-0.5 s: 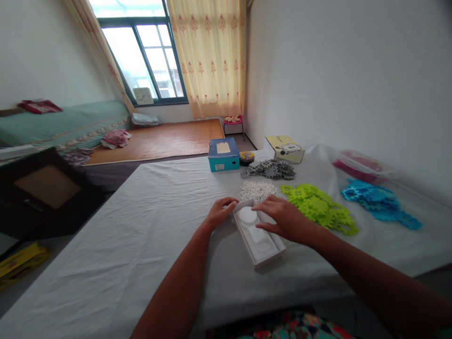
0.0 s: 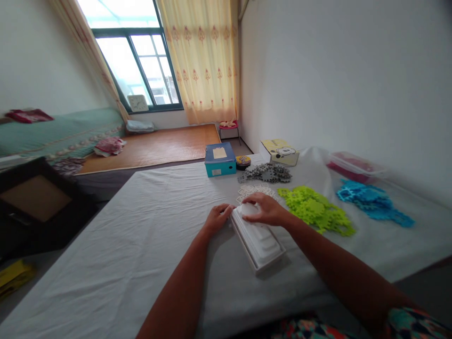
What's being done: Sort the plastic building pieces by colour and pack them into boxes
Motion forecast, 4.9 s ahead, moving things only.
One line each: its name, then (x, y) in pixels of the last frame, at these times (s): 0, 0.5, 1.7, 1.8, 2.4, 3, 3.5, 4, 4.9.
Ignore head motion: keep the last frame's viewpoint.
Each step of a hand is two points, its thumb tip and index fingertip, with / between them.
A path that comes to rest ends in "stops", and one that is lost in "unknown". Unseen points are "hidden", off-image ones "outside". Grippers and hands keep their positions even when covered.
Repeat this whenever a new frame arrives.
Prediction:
shallow white box: (256, 243) (246, 232) (251, 238) stops
white moulded plastic lid: (257, 233) (295, 231) (287, 238) stops
large bunch of blue plastic gears: (364, 197) (364, 197) (357, 194) (357, 193) (355, 189) (364, 184) (328, 174) (248, 227) (248, 233)
left hand: (234, 207)/(237, 212) (226, 209)/(230, 208) (233, 207)/(233, 207) (233, 208)/(233, 207) (233, 208)/(234, 207) (233, 208)/(234, 207) (233, 209)/(235, 209) (223, 199)/(234, 205) (228, 201)/(235, 203)
right hand: (245, 218)/(243, 205) (283, 209)/(283, 198) (362, 196)/(349, 183) unknown

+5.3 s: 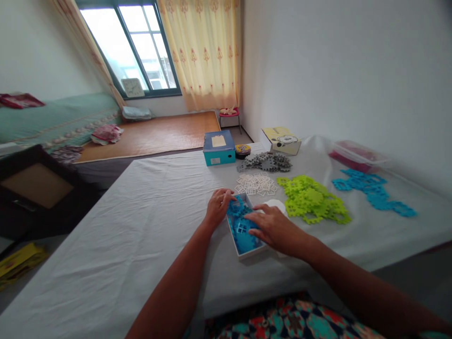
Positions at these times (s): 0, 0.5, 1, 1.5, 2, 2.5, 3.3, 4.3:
bunch of blue plastic pieces: (361, 183) (361, 183) (357, 180) (349, 181) (352, 183) (352, 173) (240, 213) (242, 223)
left hand: (230, 193)/(237, 200) (227, 191)/(234, 196) (226, 192)/(231, 196) (226, 192)/(232, 196) (228, 192)/(234, 197) (229, 192)/(234, 197) (219, 188)/(234, 192) (228, 193)/(237, 188)
right hand: (249, 234)/(242, 221) (333, 173)/(333, 164) (345, 172)/(348, 170) (334, 188)/(331, 174) (340, 187)/(335, 177) (341, 177)/(334, 166) (242, 215)/(226, 199) (243, 246)/(234, 227)

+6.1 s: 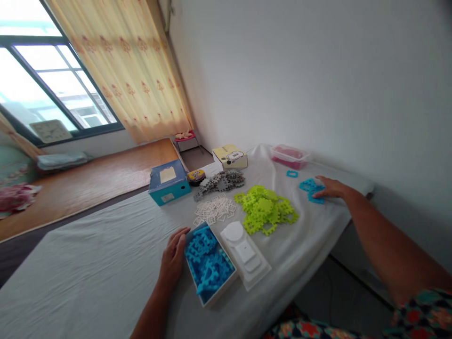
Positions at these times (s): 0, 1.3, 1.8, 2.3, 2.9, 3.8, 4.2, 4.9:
small bunch of flat blue gears: (313, 190) (301, 186) (298, 190) (297, 191) (220, 236) (198, 261) (203, 269) (206, 255)
left hand: (184, 238)/(190, 231) (184, 238)/(190, 232) (184, 238)/(190, 232) (184, 238)/(190, 232) (178, 240)/(190, 232) (188, 242)/(198, 232) (189, 243)/(198, 230) (191, 244)/(197, 232)
right hand: (312, 196)/(313, 177) (303, 190)/(297, 181) (301, 191)/(294, 186) (301, 193)/(297, 189) (229, 234)/(220, 233) (207, 249)/(197, 250) (209, 263)/(195, 261) (202, 282)/(196, 283)

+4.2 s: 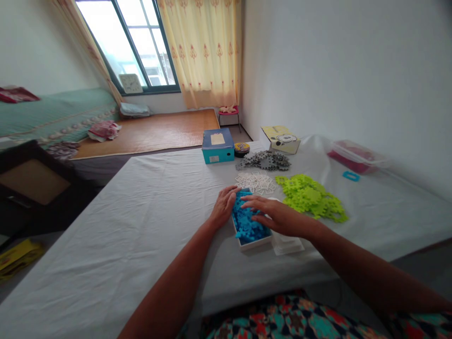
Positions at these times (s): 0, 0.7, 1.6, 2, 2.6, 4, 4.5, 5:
white moulded plastic lid: (285, 237) (285, 237) (285, 237) (285, 237) (285, 237) (278, 223) (285, 219) (256, 213)
small bunch of flat blue gears: (248, 218) (249, 209) (253, 214) (253, 214) (253, 214) (247, 205) (244, 213) (244, 213)
blue rectangular frame piece: (351, 176) (351, 176) hidden hidden (266, 210) hidden hidden hidden
left hand: (235, 195)/(241, 189) (236, 197)/(241, 191) (230, 192)/(237, 189) (235, 194)/(241, 192) (236, 196)/(243, 191) (256, 204)/(257, 187) (229, 187)/(235, 184) (233, 207)/(237, 196)
right hand: (257, 214)/(244, 208) (247, 226)/(241, 224) (337, 169)/(333, 165) unknown

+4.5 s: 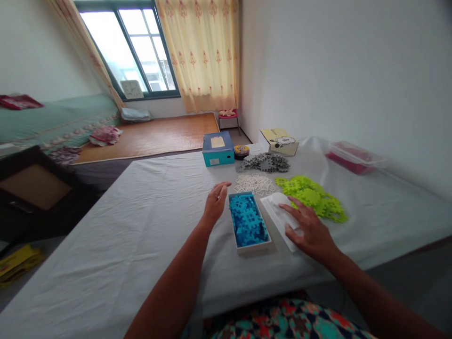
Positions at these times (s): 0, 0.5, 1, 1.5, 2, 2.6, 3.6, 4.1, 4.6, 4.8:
shallow white box: (249, 222) (249, 222) (247, 231) (248, 232) (250, 229) (247, 227) (389, 191) stops
white moulded plastic lid: (284, 219) (257, 213) (247, 217) (247, 218) (250, 219) (252, 216) (395, 182) stops
left hand: (229, 189)/(235, 186) (233, 208)/(237, 198) (227, 193)/(234, 195) (232, 199)/(235, 196) (233, 200)/(235, 198) (229, 194)/(231, 199) (233, 196)/(232, 199) (234, 198)/(238, 196) (232, 202)/(238, 201) (232, 202)/(238, 201)
right hand: (288, 224)/(280, 205) (262, 217)/(254, 197) (246, 221)/(240, 200) (243, 225)/(238, 204) (250, 247)/(255, 204) (272, 249)/(270, 201) (390, 187)/(410, 173) (300, 164)/(298, 150) (284, 154)/(284, 140) (286, 151)/(288, 137)

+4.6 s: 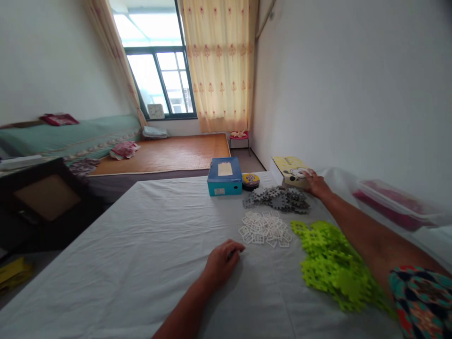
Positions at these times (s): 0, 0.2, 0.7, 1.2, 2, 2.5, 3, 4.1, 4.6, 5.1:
yellow cardboard box lid: (294, 169) (295, 169) (313, 162) (326, 172) (366, 179) (415, 186) (376, 184) (114, 298) stops
white cardboard box with brown interior: (291, 180) (290, 179) (299, 178) (311, 190) (347, 197) (333, 194) (253, 170) (244, 293) (244, 275) (244, 275)
left hand: (238, 253)/(245, 252) (238, 254)/(245, 252) (238, 253)/(246, 251) (237, 254)/(245, 252) (290, 232)/(295, 226) (315, 199)/(321, 196) (216, 194)/(223, 188) outside (212, 266)/(216, 248) (201, 235)/(204, 228)
right hand: (303, 187)/(302, 171) (305, 184)/(307, 168) (322, 181)/(329, 163) (339, 193)/(345, 174) unknown

